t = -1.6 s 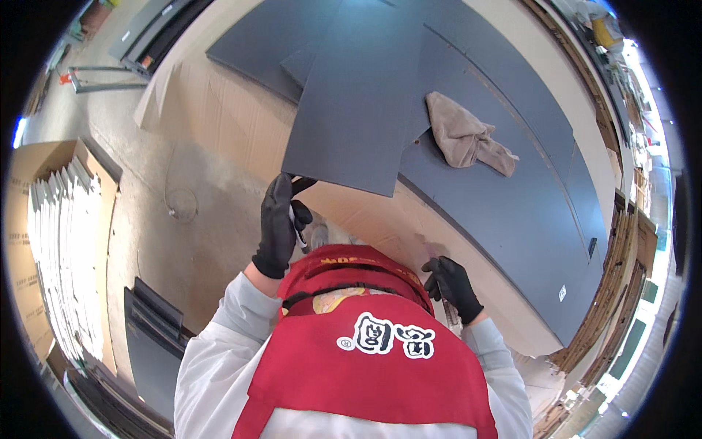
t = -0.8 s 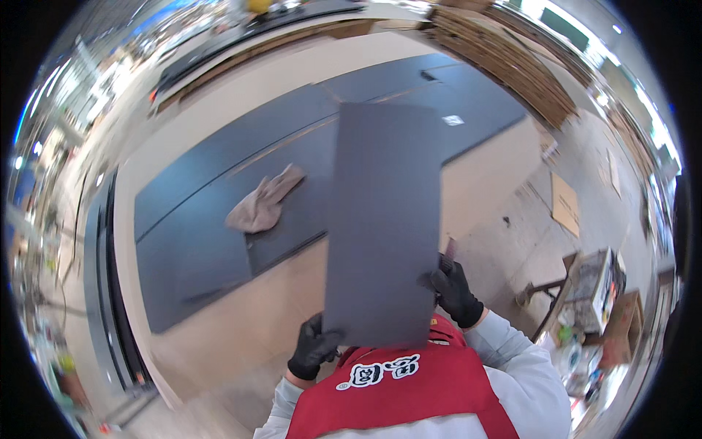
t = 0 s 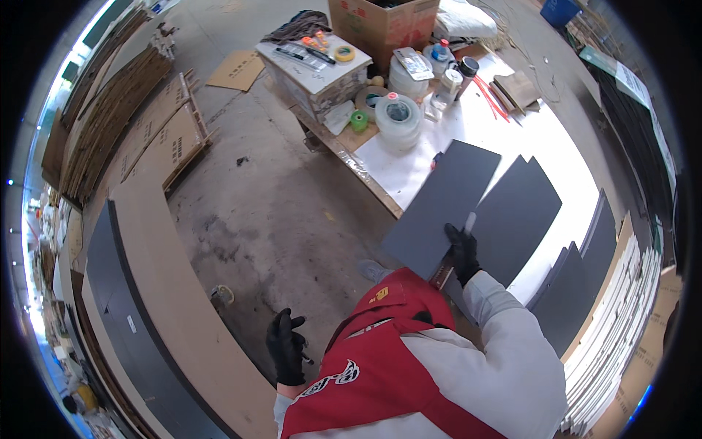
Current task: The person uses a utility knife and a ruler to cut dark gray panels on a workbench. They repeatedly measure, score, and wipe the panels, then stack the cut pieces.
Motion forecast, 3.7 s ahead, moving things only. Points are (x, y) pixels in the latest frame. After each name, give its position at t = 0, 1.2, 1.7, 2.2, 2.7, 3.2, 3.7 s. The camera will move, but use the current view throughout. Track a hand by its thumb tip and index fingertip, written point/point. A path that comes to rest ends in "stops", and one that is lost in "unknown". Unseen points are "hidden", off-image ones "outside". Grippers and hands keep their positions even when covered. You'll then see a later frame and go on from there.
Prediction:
long plain dark gray panel: (442, 209) (442, 184) (427, 184) (427, 184) hidden hidden hidden
utility knife: (457, 248) (447, 223) (345, 247) hidden hidden hidden (277, 362)
white marker pen: (304, 356) (309, 324) (309, 266) (339, 98) hidden hidden hidden
left hand: (286, 318)/(291, 312) (296, 294)/(289, 283) (277, 258)/(261, 239) (260, 249)/(253, 243) (279, 359)/(289, 357) outside outside
right hand: (449, 226)/(447, 228) (440, 198)/(438, 200) (337, 266)/(326, 258) (335, 105)/(342, 108) (315, 145)/(317, 151) (299, 262)/(315, 267) (247, 352)/(269, 363)

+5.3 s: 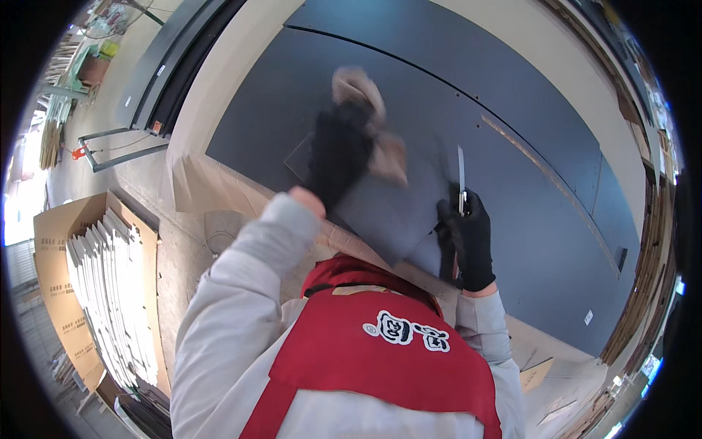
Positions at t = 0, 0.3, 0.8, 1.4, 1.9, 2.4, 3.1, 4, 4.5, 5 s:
small gray panel with groove and label: (376, 189) (363, 182) (371, 178) (367, 187) (378, 187) (378, 187) (378, 191) (382, 189) (388, 189) (387, 196)
gray-brown rag: (370, 123) (311, 149) (381, 170) (401, 256) (450, 257) (358, 153) (292, 124) stops
utility knife: (462, 206) (464, 204) (464, 204) (468, 211) (510, 262) (466, 273) (410, 279) (444, 248) (466, 231) (472, 257)
left hand: (378, 159)/(383, 138) (322, 161)/(322, 142) (367, 193)/(374, 171) (385, 238)/(395, 220) (430, 234)/(443, 221) (317, 169)/(321, 156) (379, 197)/(389, 171) (375, 194)/(389, 170) (374, 193)/(387, 170) (375, 202)/(393, 179)
right hand: (443, 202)/(449, 192) (446, 202)/(452, 190) (448, 199)/(453, 194) (453, 205)/(453, 200) (522, 243)/(510, 229) (457, 273)/(466, 248) (400, 300)/(402, 271) (436, 266)/(440, 254) (457, 247)/(465, 231) (456, 272)/(467, 248)

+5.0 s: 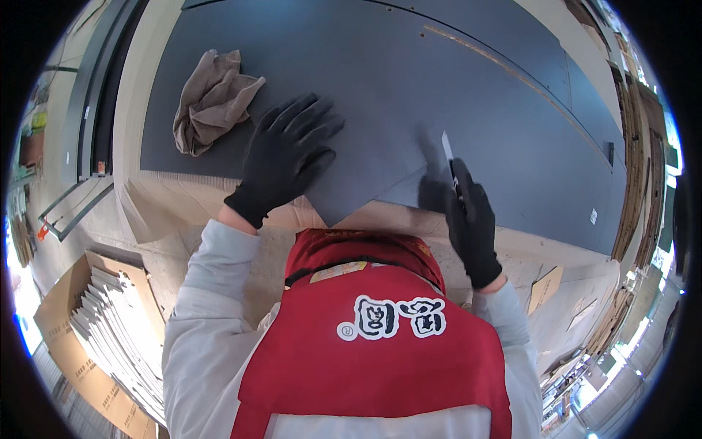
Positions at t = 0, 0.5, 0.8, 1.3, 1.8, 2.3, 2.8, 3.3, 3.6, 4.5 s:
small gray panel with groove and label: (338, 138) (377, 143) (382, 141) (386, 129) (383, 131) (365, 139) (388, 148) (389, 146) (386, 152) (380, 158)
utility knife: (457, 179) (416, 236) (445, 221) (464, 210) (422, 63) (448, 185) (472, 226) (490, 116) (465, 227) (488, 164)
left hand: (328, 150)/(340, 119) (378, 162)/(398, 136) (373, 159)/(395, 133) (362, 142)/(368, 118) (361, 146)/(370, 115) (398, 122)/(400, 85) (414, 131)/(420, 94) (415, 135)/(425, 95) (413, 140)/(428, 103) (403, 180)/(413, 150)
right hand: (445, 201)/(450, 171) (402, 266)/(402, 235) (430, 241)/(433, 230) (465, 216)/(466, 192) (421, 68)/(422, 57) (455, 182)/(450, 162) (467, 229)/(463, 199) (484, 125)/(484, 108) (460, 228)/(457, 203) (486, 171)/(473, 156)

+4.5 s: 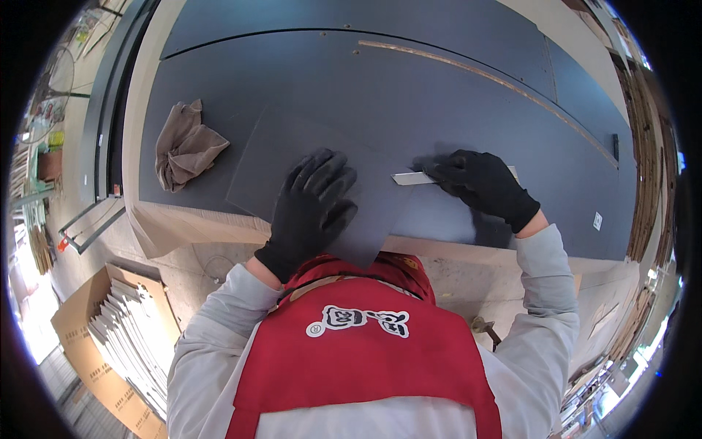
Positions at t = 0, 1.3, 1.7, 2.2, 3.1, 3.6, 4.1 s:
small gray panel with groove and label: (318, 184) (337, 162) (346, 162) (350, 157) stops
gray-brown rag: (186, 146) (186, 146) (184, 140) (347, 92) (377, 117) (351, 206) (213, 139)
utility knife: (450, 176) (483, 179) (453, 172) (450, 177) (455, 180) (476, 222) (387, 265)
left hand: (348, 202)/(353, 172) (393, 128)/(409, 99) (195, 149)/(186, 130) (373, 138)/(369, 109) (386, 153)/(398, 123) (318, 223)/(325, 198) (351, 159)/(356, 119)
right hand: (448, 184)/(430, 170) (447, 182)/(453, 154) (435, 180)/(447, 160) (432, 180)/(445, 164) (443, 174)/(447, 161) (475, 208)/(472, 186) (381, 283)/(386, 251)

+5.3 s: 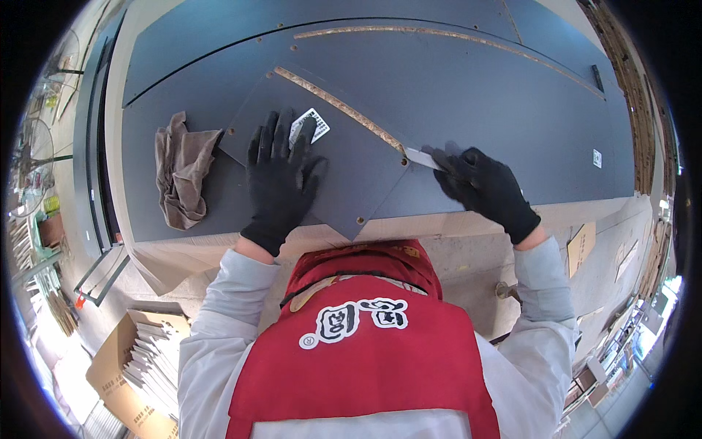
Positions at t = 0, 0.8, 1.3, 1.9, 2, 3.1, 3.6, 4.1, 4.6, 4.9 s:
small gray panel with groove and label: (316, 148) (316, 146) (318, 145) (317, 166) (322, 170) (321, 169) (325, 187) (328, 191) stops
utility knife: (452, 170) (422, 124) (317, 44) (431, 182) (455, 162) (408, 100) (446, 140) (449, 127) (440, 124) (336, 112)
left hand: (318, 160)/(310, 120) (323, 168)/(313, 124) (324, 166)/(313, 126) (343, 141)/(332, 96) (353, 149)/(348, 100) (345, 149)/(326, 106) (353, 172)/(354, 127) (361, 201)/(361, 165) (365, 211)/(371, 186) (370, 215)/(376, 194)
right hand: (452, 179)/(442, 158) (425, 125)/(410, 113) (326, 53)/(314, 39) (424, 191)/(416, 162) (451, 186)/(441, 155) (406, 107)/(396, 91) (442, 148)/(424, 133) (447, 139)/(425, 129) (434, 133)/(411, 123) (345, 118)/(327, 109)

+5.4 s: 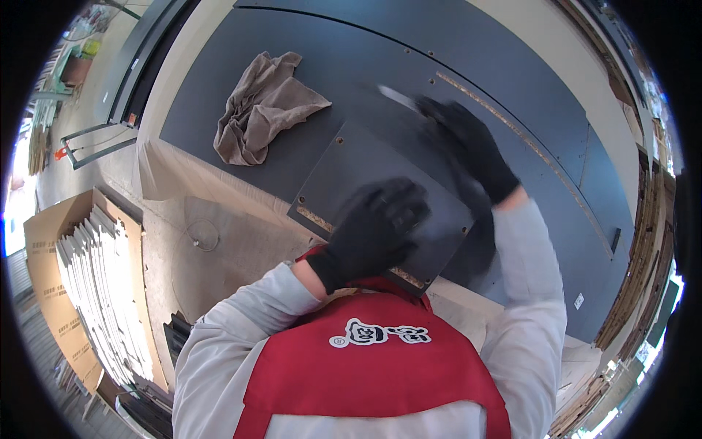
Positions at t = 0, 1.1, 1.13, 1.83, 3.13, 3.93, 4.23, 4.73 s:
small gray panel with groove and label: (380, 209) (392, 195) (394, 194) (414, 329) (548, 370) (621, 203) (607, 201) (608, 201)
utility knife: (430, 113) (427, 292) (430, 278) (393, 384) (543, 397) (638, 196) (620, 188) (622, 192)
left hand: (405, 236)/(419, 214) (320, 207)/(327, 169) (321, 207)/(328, 170) (361, 280)/(391, 276) (548, 355)/(560, 345) (558, 330)/(567, 321) stops
right hand: (434, 131)/(421, 100) (426, 287)/(432, 279) (426, 279)/(433, 272) (389, 376)/(400, 366) (541, 392)/(550, 389) (636, 200)/(633, 193) (620, 192)/(615, 187) (621, 194)/(618, 186)

